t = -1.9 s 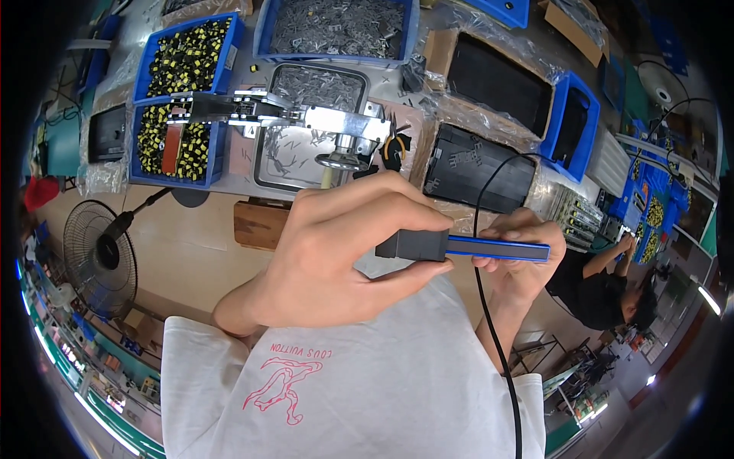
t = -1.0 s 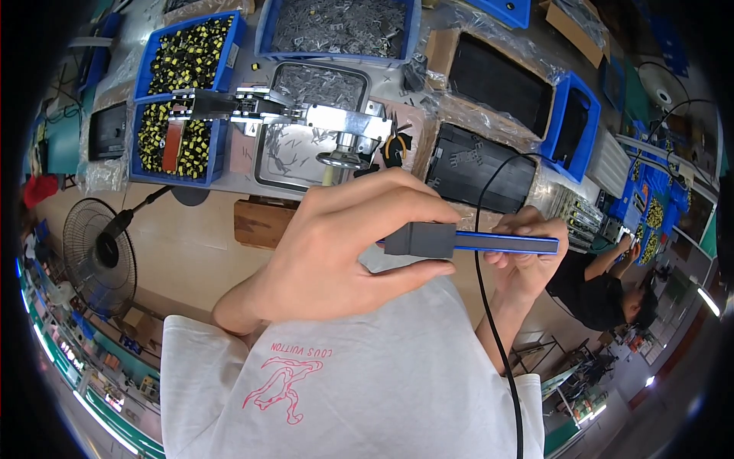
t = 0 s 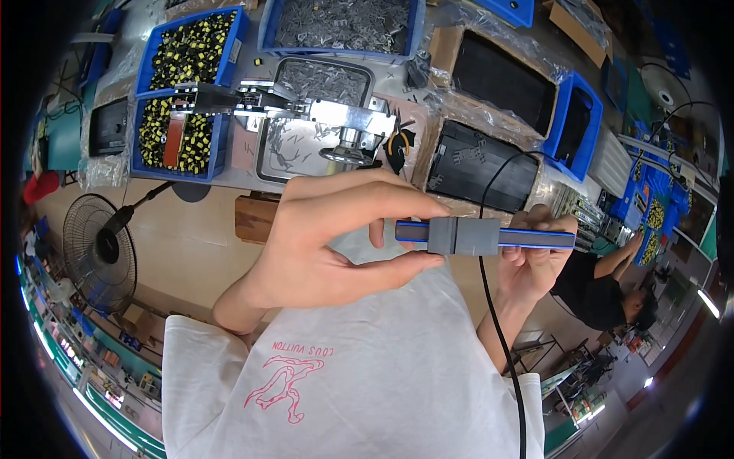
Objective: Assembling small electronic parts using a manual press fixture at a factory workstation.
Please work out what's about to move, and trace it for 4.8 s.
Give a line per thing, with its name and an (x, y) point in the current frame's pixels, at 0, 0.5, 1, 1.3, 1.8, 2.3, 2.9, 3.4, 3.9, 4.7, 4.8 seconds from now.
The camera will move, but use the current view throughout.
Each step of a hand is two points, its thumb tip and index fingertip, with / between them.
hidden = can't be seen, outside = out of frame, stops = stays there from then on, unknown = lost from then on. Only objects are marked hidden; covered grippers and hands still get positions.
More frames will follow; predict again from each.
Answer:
blue magnetic bar with dark strip: (493, 236) (491, 217) (479, 230) (480, 240) (481, 238) (504, 218) (506, 217) (498, 217) (496, 221) stops
stack of dark gray metal laminations: (463, 236) (462, 214) (438, 227) (438, 241) (431, 236) (461, 214) (465, 212) (456, 213) (451, 215) stops
thin gray metal lamination pieces: hidden hidden hidden hidden hidden hidden (450, 211) (439, 211) stops
left hand: (425, 257)/(442, 210) (423, 260)/(443, 188) (452, 257)/(470, 196) (454, 269)/(472, 214) (448, 270)/(468, 206) (429, 244)/(442, 182) (428, 244)/(442, 182) (424, 238)/(442, 186) (404, 239)/(429, 180) stops
right hand: (538, 251)/(540, 228) (545, 233)/(541, 220) (533, 245)/(526, 233) (532, 251)/(524, 229) (541, 250)/(530, 229) (559, 237)/(552, 224) (563, 235)/(552, 227) (558, 238)/(548, 228) (556, 241)/(545, 232) (548, 241)/(547, 228) (548, 240)/(546, 227)

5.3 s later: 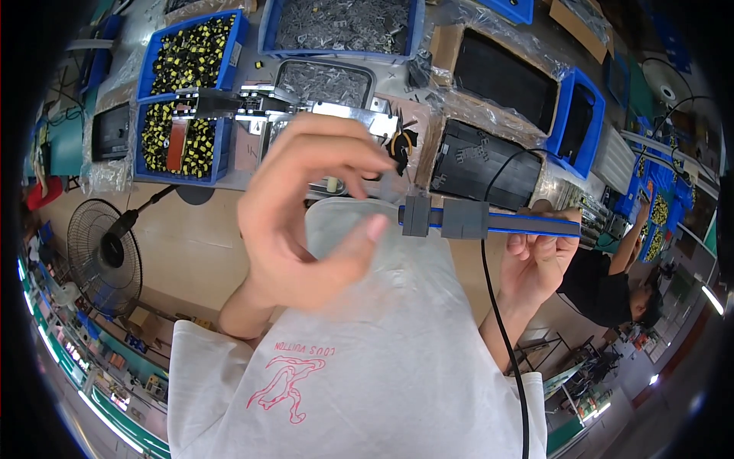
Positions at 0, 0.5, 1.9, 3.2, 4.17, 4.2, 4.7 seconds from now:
blue magnetic bar with dark strip: (493, 221) (483, 218) (447, 230) (471, 221) (423, 146) (402, 135) (282, 110)
stack of dark gray metal laminations: (454, 218) (446, 218) (390, 234) (402, 220) (354, 153) (336, 143) (249, 110)
thin gray metal lamination pieces: (332, 181) (297, 171) hidden hidden hidden hidden hidden
left hand: (381, 220)/(382, 163) (302, 176)/(299, 164) (396, 259)/(406, 205) (370, 254)/(362, 183) (238, 171)/(235, 138) (230, 161)/(228, 129) (233, 142)/(243, 103)
right hand: (554, 238)/(545, 228) (541, 229)/(535, 220) (506, 244)/(498, 218) (529, 234)/(534, 208) (472, 153)/(491, 152) (451, 143)/(477, 144) (304, 118)/(313, 104)

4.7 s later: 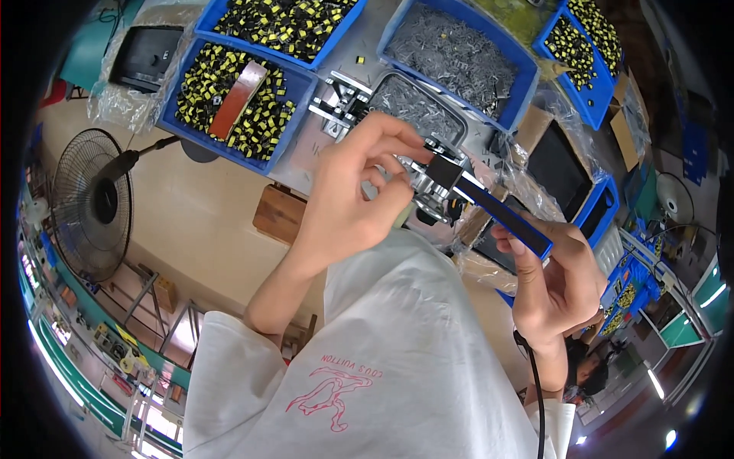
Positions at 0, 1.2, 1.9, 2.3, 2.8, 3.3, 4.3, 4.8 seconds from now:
blue magnetic bar with dark strip: (491, 204) (489, 190) (456, 168) (458, 169) (477, 179) (540, 211) (505, 295) (469, 200)
stack of dark gray metal laminations: (444, 172) (440, 160) (425, 151) (425, 151) (424, 152) (413, 152) (378, 129) (378, 131)
left hand: (394, 185)/(414, 142) (405, 164)/(420, 145) (395, 178)/(412, 149) (394, 169)/(412, 149) (394, 174)/(413, 141) (382, 171)/(397, 130) (365, 166)/(367, 130) (362, 158)/(371, 135)
right hand: (520, 236)/(532, 229) (510, 217)/(524, 216) (478, 197)/(480, 175) (482, 199)/(484, 178) (497, 200)/(505, 194) (567, 237)/(565, 233) (526, 304)/(526, 292) (477, 187)/(479, 186)

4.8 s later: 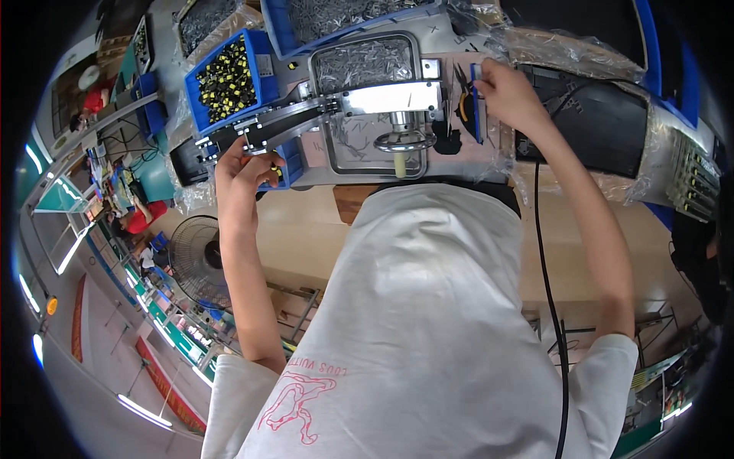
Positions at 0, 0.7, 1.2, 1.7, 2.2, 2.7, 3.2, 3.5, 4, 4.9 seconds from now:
left hand: (261, 162)/(270, 137) (272, 163)/(277, 146) (253, 136)/(273, 139) (252, 134)/(272, 142) (252, 134)/(270, 144) (252, 134)/(272, 141) (252, 139)/(268, 141) (250, 143)/(265, 143) (243, 146)/(251, 142) (249, 140)/(254, 141)
right hand: (479, 84)/(484, 80) (385, 121)/(361, 106) (299, 168)/(280, 131) (296, 166)/(278, 132) (287, 162)/(276, 138) (290, 160)/(277, 134) (281, 182)/(280, 147) (288, 184)/(275, 142) (283, 174)/(268, 137) (288, 170)/(273, 138)

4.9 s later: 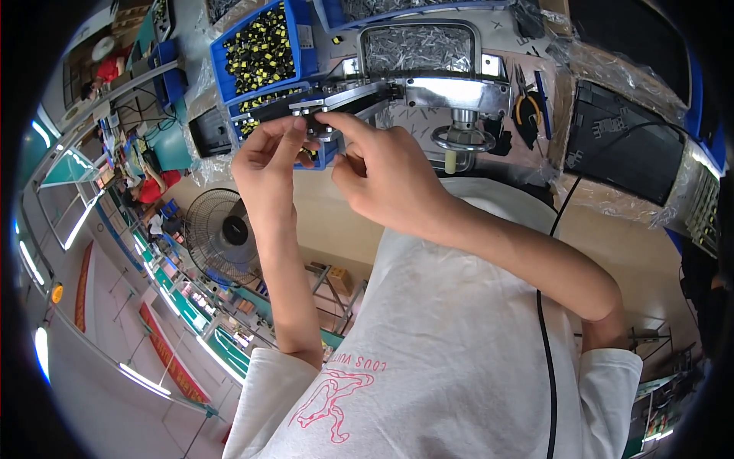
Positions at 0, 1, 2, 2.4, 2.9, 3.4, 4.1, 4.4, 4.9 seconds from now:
left hand: (298, 120)/(302, 121) (310, 117)/(307, 122) (297, 122)/(303, 122) (295, 124)/(294, 124) stops

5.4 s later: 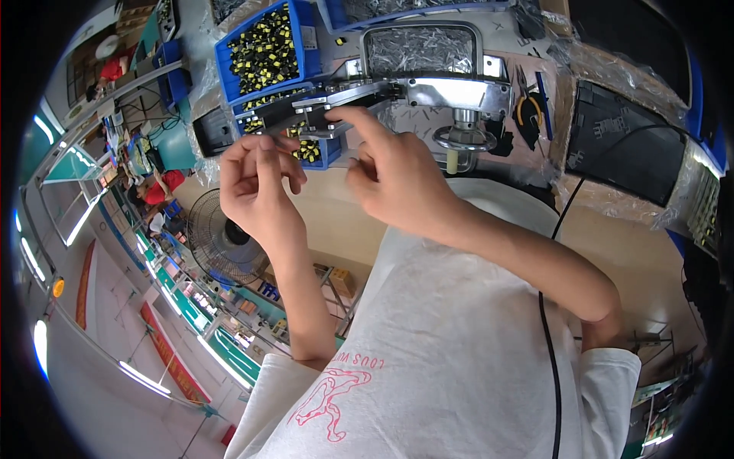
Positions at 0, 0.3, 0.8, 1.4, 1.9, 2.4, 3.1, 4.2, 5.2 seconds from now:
left hand: (264, 139)/(266, 137) (334, 175)/(330, 158) (408, 171)/(411, 162) (396, 165)/(396, 162) (410, 173)/(406, 168) (419, 171)/(420, 170) (471, 202)/(471, 202) (558, 319)/(571, 309) (236, 151)/(238, 153)
right hand: (360, 166)/(340, 117) (495, 115)/(471, 88) (658, 141)/(653, 122) (626, 62)/(626, 48) (582, 9)/outside outside (581, 12)/outside (575, 322)/(580, 308) (595, 31)/(598, 25)

